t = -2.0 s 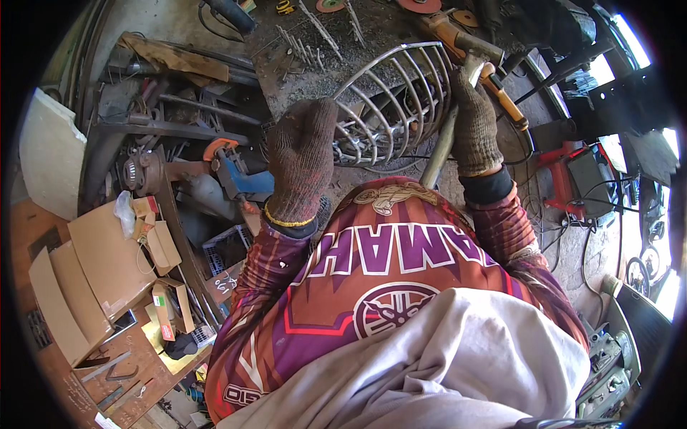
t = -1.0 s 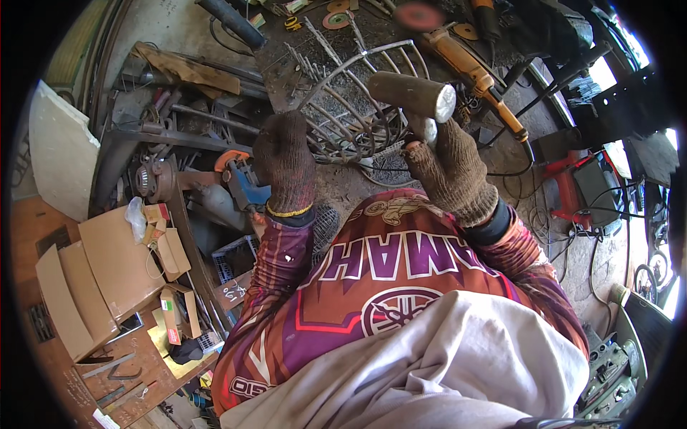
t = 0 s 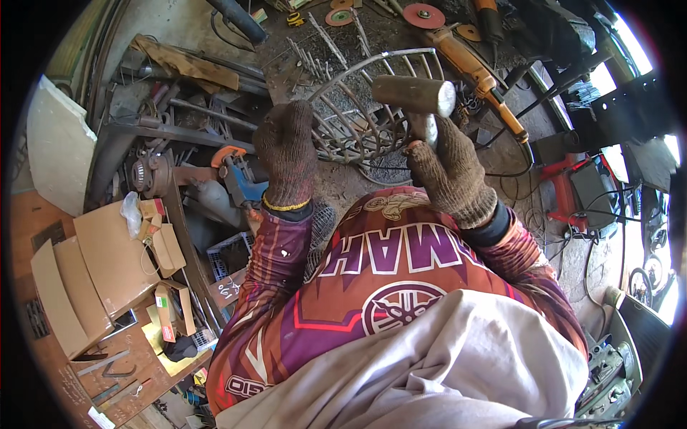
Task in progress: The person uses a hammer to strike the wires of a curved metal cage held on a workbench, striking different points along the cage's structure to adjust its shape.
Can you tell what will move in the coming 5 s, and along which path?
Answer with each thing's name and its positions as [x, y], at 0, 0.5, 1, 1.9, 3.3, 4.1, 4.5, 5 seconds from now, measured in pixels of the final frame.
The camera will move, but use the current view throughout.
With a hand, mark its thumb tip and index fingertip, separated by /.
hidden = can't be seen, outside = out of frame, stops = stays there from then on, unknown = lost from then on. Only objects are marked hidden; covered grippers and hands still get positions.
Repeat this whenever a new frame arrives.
curved metal wire cage: [363, 109] [367, 98] [363, 100] [358, 108] [391, 121] [401, 114] [385, 107] [368, 104]
metal hammer: [418, 109] [489, 126] [532, 142] [460, 103] [501, 106] [500, 100] [512, 108] [434, 109]
left hand: [301, 100]/[303, 118] [296, 94]/[300, 117] [298, 96]/[301, 110] [273, 100]/[289, 116] [316, 106]/[321, 102] [339, 109]/[340, 120] [319, 107]/[316, 117] [308, 109]/[307, 120]
right hand: [411, 147]/[414, 122] [438, 169]/[445, 126] [433, 146]/[449, 97] [442, 134]/[439, 112] [468, 115]/[469, 109] [466, 109]/[467, 106] [468, 116]/[473, 96] [419, 143]/[425, 109]

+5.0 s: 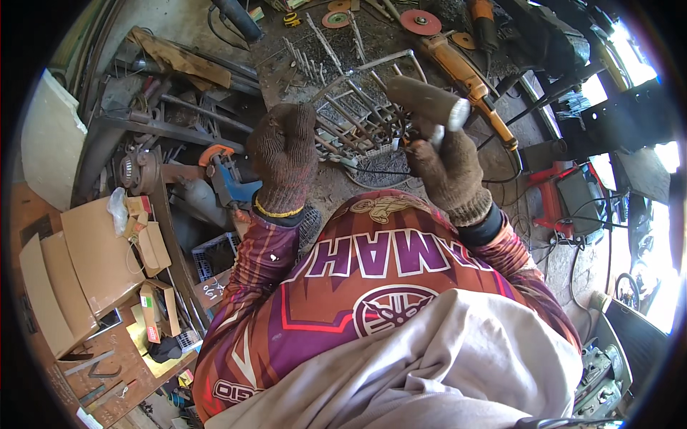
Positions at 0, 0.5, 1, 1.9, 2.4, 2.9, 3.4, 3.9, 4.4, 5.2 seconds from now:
curved metal wire cage: [363, 107] [360, 113] [359, 112] [365, 115] [357, 110] [360, 97] [350, 107] [349, 107] [350, 111] [343, 111]
metal hammer: [428, 115] [419, 118] [427, 111] [458, 121] [434, 111] [540, 151] [420, 107] [415, 103] [428, 101] [438, 98]
left hand: [303, 109]/[301, 120] [309, 110]/[304, 112] [304, 108]/[303, 120] [307, 106]/[307, 116] [293, 101]/[295, 115] [295, 89]/[291, 102] [290, 102]/[288, 92] [296, 91]/[293, 102] [290, 92]/[287, 104] [271, 95]/[279, 105]
right hand: [412, 147]/[418, 114] [404, 152]/[408, 119] [431, 150]/[418, 127] [422, 152]/[425, 124] [417, 144]/[425, 112] [448, 145]/[448, 104] [403, 138]/[416, 111] [415, 135]/[418, 105] [412, 136]/[424, 103] [420, 127]/[428, 100]

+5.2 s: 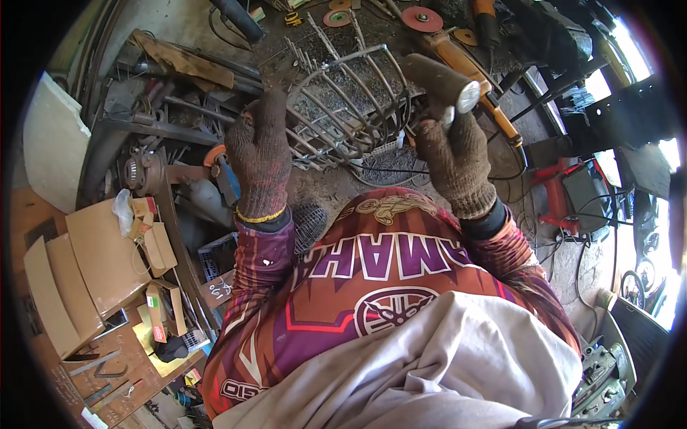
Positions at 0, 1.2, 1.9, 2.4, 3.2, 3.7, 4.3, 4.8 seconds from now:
curved metal wire cage: [347, 109] [364, 112] [344, 109] [347, 110] [346, 110] [347, 100] [348, 106] [351, 114]
metal hammer: [441, 95] [466, 119] [452, 105] [420, 100] [415, 107] [412, 87] [523, 136] [448, 96]
left hand: [273, 95]/[282, 104] [302, 103]/[299, 109] [295, 93]/[287, 101] [298, 93]/[292, 103] [300, 90]/[290, 99] [303, 83]/[291, 98] [295, 91]/[288, 109] [276, 91]/[290, 109]
right hand: [424, 124]/[431, 98] [429, 124]/[443, 93] [422, 125]/[427, 89] [415, 125]/[422, 93] [401, 133]/[410, 109] [425, 121]/[428, 87] [429, 136]/[442, 96] [428, 120]/[434, 97]

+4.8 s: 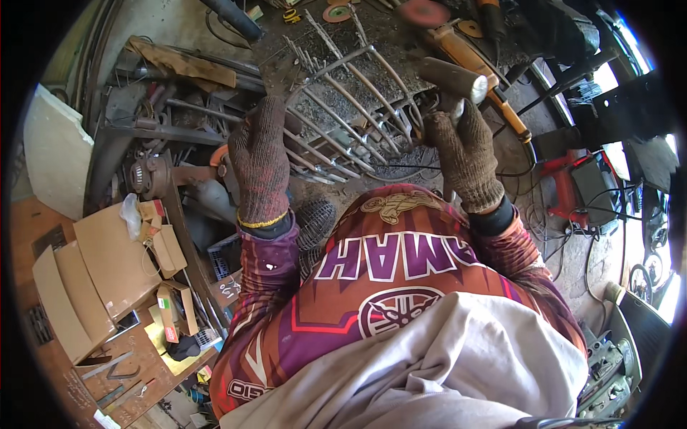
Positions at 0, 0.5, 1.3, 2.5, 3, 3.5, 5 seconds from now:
curved metal wire cage: [352, 116] [366, 111] [363, 123] [383, 126] [388, 125] [376, 132] [272, 136]
metal hammer: [453, 93] [462, 108] [458, 91] [474, 87] [476, 91] [458, 82] [413, 62]
left hand: [272, 97]/[288, 114] [283, 96]/[297, 108] [292, 83]/[310, 85] [322, 114]/[331, 109] [329, 122]/[341, 117] [318, 122]/[332, 124] [237, 172]/[242, 158]
right hand: [433, 120]/[438, 94] [440, 127]/[439, 107] [435, 124]/[440, 94] [458, 101]/[449, 92] [456, 103]/[453, 94] [437, 98]/[436, 86] [406, 75]/[412, 56]

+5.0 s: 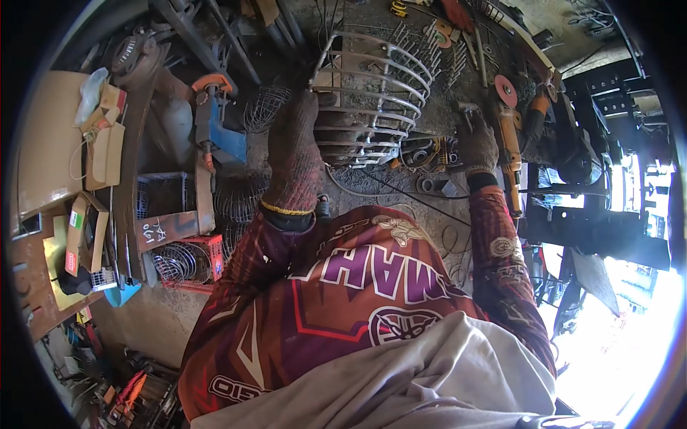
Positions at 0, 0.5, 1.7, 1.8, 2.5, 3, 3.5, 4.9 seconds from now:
curved metal wire cage: [370, 99] [371, 88] [350, 99] [358, 100] [392, 114] [345, 110] [373, 108] [398, 111]
metal hammer: [469, 116] [471, 117] [476, 138] [476, 138] [476, 138] [476, 138] [476, 138] [465, 123]
left hand: [306, 104]/[312, 94] [310, 94]/[322, 88] [283, 112]/[301, 107] [299, 115]/[316, 111] [304, 77]/[301, 59] [302, 89]/[293, 78] [295, 68]/[319, 67] [336, 79]/[360, 85]
right hand: [463, 123]/[474, 112] [465, 126]/[479, 117] [447, 118]/[417, 105] [448, 123]/[414, 111] [452, 122]/[434, 108] [513, 128]/[476, 99] [446, 141]/[432, 130] [462, 135]/[471, 123]

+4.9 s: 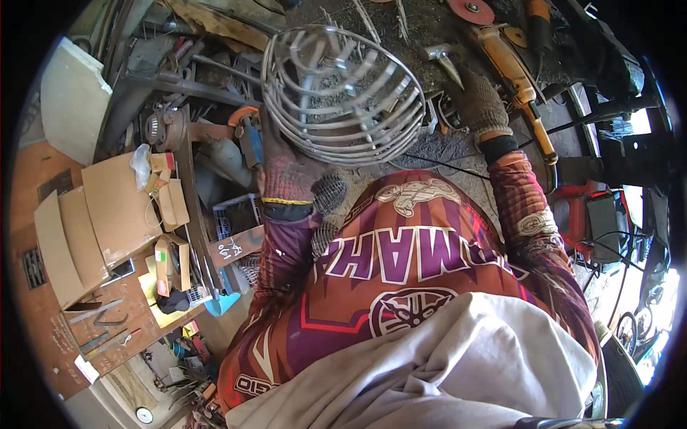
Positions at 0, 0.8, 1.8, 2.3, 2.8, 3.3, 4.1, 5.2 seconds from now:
curved metal wire cage: [341, 97] [339, 82] [290, 82] [295, 73] [300, 75] [288, 62] [288, 56] [301, 55]
metal hammer: [450, 68] [448, 67] [459, 61] [415, 71] [412, 68] [391, 59] [410, 51] [415, 43]
left hand: [263, 107]/[292, 95] [273, 96]/[306, 84] [240, 97]/[242, 95] [248, 89]/[242, 87] [241, 90]/[243, 88] [242, 73]/[239, 75] [230, 64]/[232, 67] [245, 59]/[243, 64]
right hand: [449, 83]/[460, 64] [450, 85]/[459, 65] [452, 84]/[463, 73] [393, 109]/[405, 71] [392, 103]/[401, 75] [379, 102]/[401, 65] [393, 90]/[405, 69] [396, 82]/[405, 68]

